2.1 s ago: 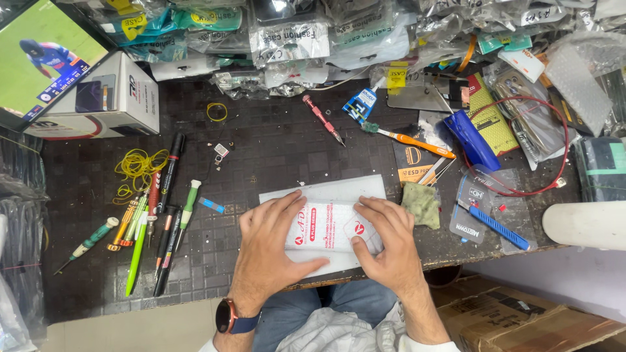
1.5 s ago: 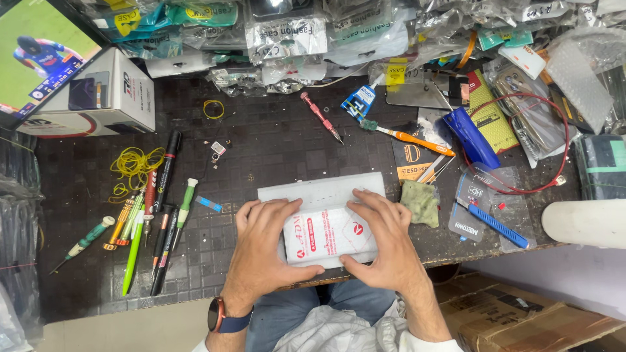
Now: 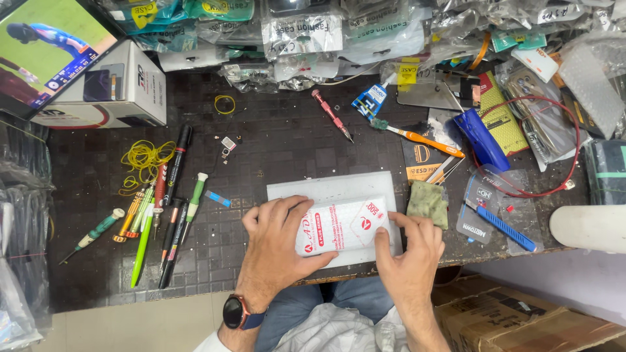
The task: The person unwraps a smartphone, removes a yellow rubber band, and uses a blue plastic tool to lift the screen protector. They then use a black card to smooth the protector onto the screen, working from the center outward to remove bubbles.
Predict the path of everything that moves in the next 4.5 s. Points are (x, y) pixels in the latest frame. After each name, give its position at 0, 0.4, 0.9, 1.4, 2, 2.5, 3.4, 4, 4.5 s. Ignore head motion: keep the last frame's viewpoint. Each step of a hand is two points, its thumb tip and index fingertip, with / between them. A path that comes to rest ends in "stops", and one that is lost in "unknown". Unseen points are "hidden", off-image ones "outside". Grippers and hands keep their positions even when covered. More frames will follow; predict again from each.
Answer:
white foam sleeve with red print: (340, 226) (344, 226) (337, 234) (339, 237) (353, 225) (357, 222) (360, 226) (387, 227) (404, 231)
dark blue smartphone: hidden hidden hidden hidden hidden (305, 229) (304, 225) (318, 229) (327, 229)
left hand: (333, 258)/(309, 204) (335, 258)/(306, 207) (330, 255)/(296, 206) (322, 252)/(302, 198) (324, 250)/(306, 198) (329, 251)/(307, 195) (307, 229)/(303, 208) stops
right hand: (381, 233)/(391, 218) (391, 227)/(395, 220) (384, 245)/(390, 238) (384, 249)/(393, 246) (401, 227)/(404, 217) (406, 216)/(401, 213) (408, 222)/(409, 217) (437, 225)/(439, 221) (455, 232)/(456, 229)

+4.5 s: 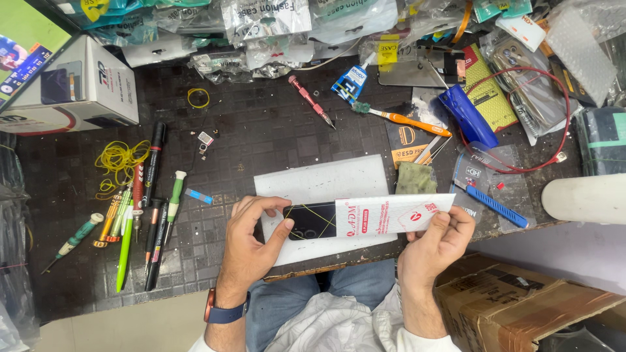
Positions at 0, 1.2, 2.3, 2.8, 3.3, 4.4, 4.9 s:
white foam sleeve with red print: (394, 215) (406, 216) (481, 195) (527, 140) (571, 101) hidden hidden
dark blue smartphone: (313, 220) (320, 219) (336, 213) (334, 213) (334, 211) (336, 213) (339, 214)
right hand: (445, 212)/(446, 209) (457, 215)/(461, 211) (510, 230)/(529, 222) (513, 199)/(543, 177) (549, 169)/(571, 159) outside (399, 200)/(409, 166)

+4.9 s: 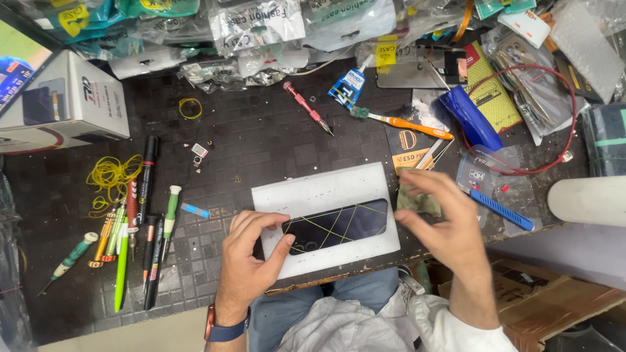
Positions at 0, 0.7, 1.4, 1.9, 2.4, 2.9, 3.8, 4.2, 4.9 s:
right hand: (397, 210)/(407, 176) (384, 219)/(378, 194) (386, 214)/(379, 202) (390, 206)/(381, 209) (393, 205)/(380, 207) (406, 205)/(396, 203) (405, 221)/(384, 209) (400, 212)/(388, 199) (379, 237)/(385, 214)

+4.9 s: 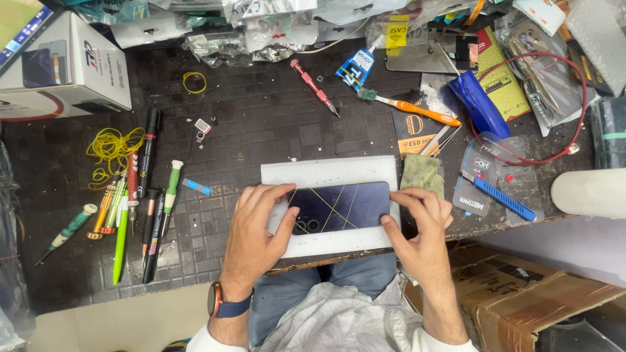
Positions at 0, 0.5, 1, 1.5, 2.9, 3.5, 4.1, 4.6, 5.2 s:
left hand: (296, 211)/(292, 187) (296, 211)/(291, 186) (296, 211)/(292, 186) (296, 210)/(290, 185) (321, 235)/(294, 180) stops
right hand: (382, 220)/(390, 197) (387, 223)/(388, 199) (392, 226)/(389, 199) (393, 225)/(390, 199) (390, 230)/(392, 223) (391, 229)/(394, 224) (391, 229)/(393, 219) (386, 236)/(361, 219) (380, 234)/(350, 224)

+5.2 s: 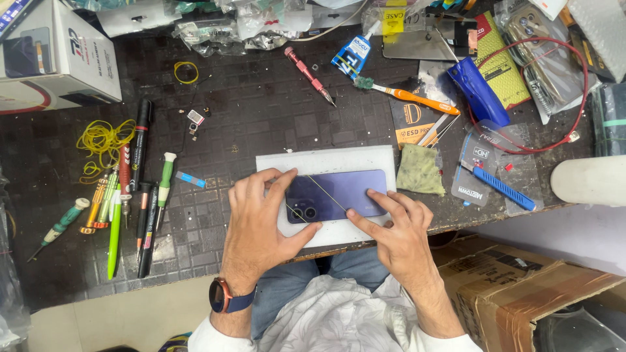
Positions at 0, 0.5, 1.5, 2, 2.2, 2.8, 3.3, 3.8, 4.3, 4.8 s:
dark blue smartphone: (336, 197) (336, 196) (335, 198) (334, 194) (334, 193) (373, 180) (380, 194) (344, 206) (337, 220) (336, 222)
yellow rubber band: (297, 213) (297, 213) (296, 213) (299, 207) (300, 204) (331, 193) (354, 185) (314, 202) (310, 219) (308, 221)
left hand: (317, 227)/(292, 172) (317, 228)/(301, 173) (305, 229)/(297, 174) (314, 224)/(297, 174) (315, 220)/(294, 172) (290, 196)/(289, 181) (287, 194)/(288, 182) (260, 205)/(280, 184) (307, 231)/(305, 204) (303, 234)/(297, 212)
right hand: (379, 225)/(349, 215) (364, 234)/(348, 214) (341, 230)/(352, 180) (342, 221)/(351, 179) (344, 218)/(350, 182) (410, 199)/(404, 178) (423, 205)/(419, 190) (378, 208)/(383, 195) (364, 217)/(362, 206) (358, 222)/(359, 210)

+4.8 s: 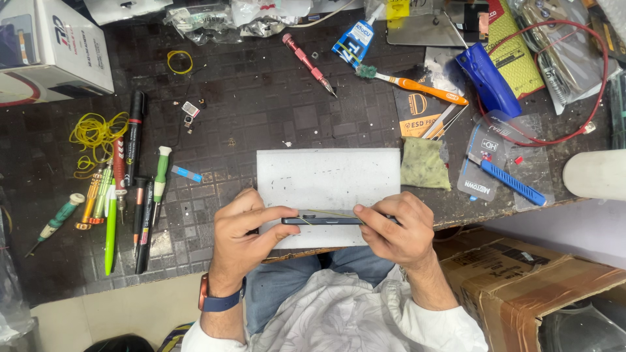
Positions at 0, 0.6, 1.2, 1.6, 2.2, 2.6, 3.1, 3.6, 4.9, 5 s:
yellow rubber band: (304, 219) (305, 216) (303, 217) (302, 224) (298, 239) (299, 240) (298, 240) (298, 239) hidden hidden
left hand: (298, 232)/(292, 209) (297, 227)/(286, 204) (296, 228)/(284, 205) (296, 236)/(278, 214) (300, 253)/(285, 232) (301, 256)/(283, 233) (302, 254)/(280, 236) (307, 258)/(279, 238) (303, 252)/(290, 244) (304, 251)/(291, 242)

